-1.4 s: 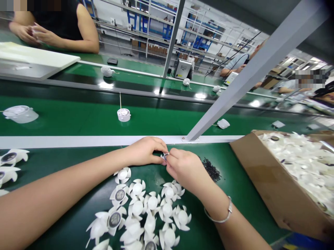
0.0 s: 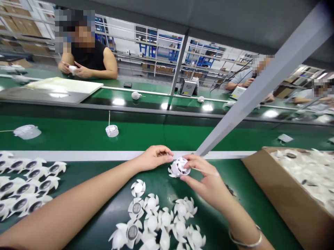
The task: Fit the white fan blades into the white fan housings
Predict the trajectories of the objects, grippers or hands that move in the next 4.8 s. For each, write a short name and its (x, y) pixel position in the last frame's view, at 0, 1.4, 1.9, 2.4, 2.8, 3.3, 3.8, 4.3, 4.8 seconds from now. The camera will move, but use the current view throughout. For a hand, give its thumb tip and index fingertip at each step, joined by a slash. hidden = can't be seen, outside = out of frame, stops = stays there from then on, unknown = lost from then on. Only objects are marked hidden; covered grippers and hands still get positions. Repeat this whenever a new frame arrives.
white fan housing with wire: (181, 167) (176, 136) stops
white fan blade: (138, 188) (157, 170) (164, 171) (169, 171) (170, 175) (170, 174) stops
left hand: (173, 158)/(173, 156) (160, 176)/(160, 175) unknown
right hand: (183, 172)/(183, 168) (208, 179)/(207, 185) (205, 175)/(201, 177) (195, 177)/(195, 178) (180, 175)/(179, 179) (173, 175)/(173, 178) (174, 179)/(172, 178) (230, 149)/(224, 148) (235, 151)/(232, 153)

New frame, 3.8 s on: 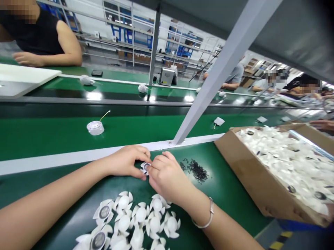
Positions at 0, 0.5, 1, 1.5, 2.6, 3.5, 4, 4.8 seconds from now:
white fan blade: (146, 168) (147, 168) (147, 171) (146, 169) (145, 166) (135, 155) hidden hidden
white fan housing with wire: (219, 122) (219, 122) (219, 122) (204, 124) (168, 172) (149, 164) (151, 163) (156, 130)
white fan blade: (124, 201) (124, 201) (124, 201) (124, 201) (124, 201) (124, 201) (124, 201) (127, 196)
left hand: (146, 181)/(149, 169) (145, 179)/(152, 164) (144, 180)/(152, 166) (144, 180)/(152, 166) (145, 177)/(154, 161) (148, 165)/(151, 150) (150, 167)/(153, 152) (128, 203)/(137, 195)
right hand: (148, 174)/(147, 173) (202, 135)/(196, 135) (207, 137)/(205, 138) (196, 133)/(197, 126) (159, 155)/(157, 145) (152, 170)/(148, 157) (155, 166)/(156, 169) (179, 161)/(181, 167)

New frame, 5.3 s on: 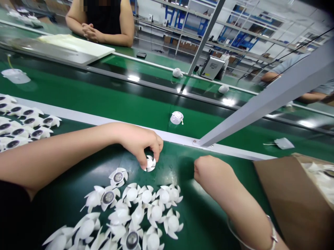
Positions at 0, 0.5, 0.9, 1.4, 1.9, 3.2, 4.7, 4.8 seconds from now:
white fan blade: (149, 163) (167, 157) (168, 158) (168, 159) (168, 158) (168, 156) (168, 152) hidden
white fan housing with wire: (284, 144) (284, 144) (284, 144) (284, 144) (284, 144) (207, 162) (172, 150) (173, 156)
left hand: (145, 169)/(156, 166) (164, 163)/(164, 164) (165, 168)/(177, 151) (164, 168)/(175, 149) (164, 167)/(172, 155) (165, 164)/(171, 159) (171, 152)/(176, 135) (168, 154)/(170, 137)
right hand: (204, 171)/(202, 178) (197, 166)/(198, 172) (174, 160)/(174, 163) (171, 160)/(171, 163) (278, 125)/(274, 123) (227, 142)/(217, 139) (173, 158)/(169, 155) (174, 164)/(171, 161)

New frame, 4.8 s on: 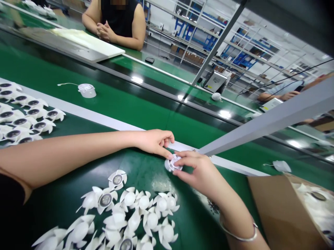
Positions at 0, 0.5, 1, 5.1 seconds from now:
white fan housing with wire: (174, 163) (95, 87) stops
white fan blade: (117, 180) (138, 173) (168, 161) hidden
left hand: (170, 161)/(172, 145) (141, 173)/(150, 160) (169, 161)/(169, 155) unknown
right hand: (174, 172)/(171, 168) (213, 174)/(212, 183) (210, 176)/(205, 181) unknown

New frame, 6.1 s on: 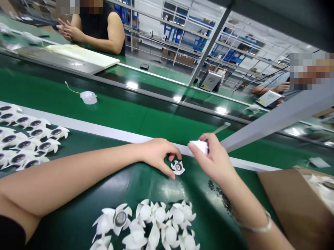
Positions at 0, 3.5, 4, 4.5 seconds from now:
white fan housing with wire: (199, 147) (154, 121) stops
handful of white fan blades: hidden outside outside (244, 172)
right hand: (191, 145)/(197, 140) outside outside (250, 186)/(248, 168)

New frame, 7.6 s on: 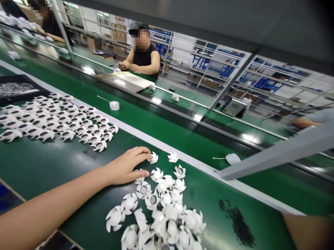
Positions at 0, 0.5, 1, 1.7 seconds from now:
left hand: (148, 173)/(153, 160) (150, 163)/(154, 150) (172, 161)/(182, 153) (177, 156)/(180, 156)

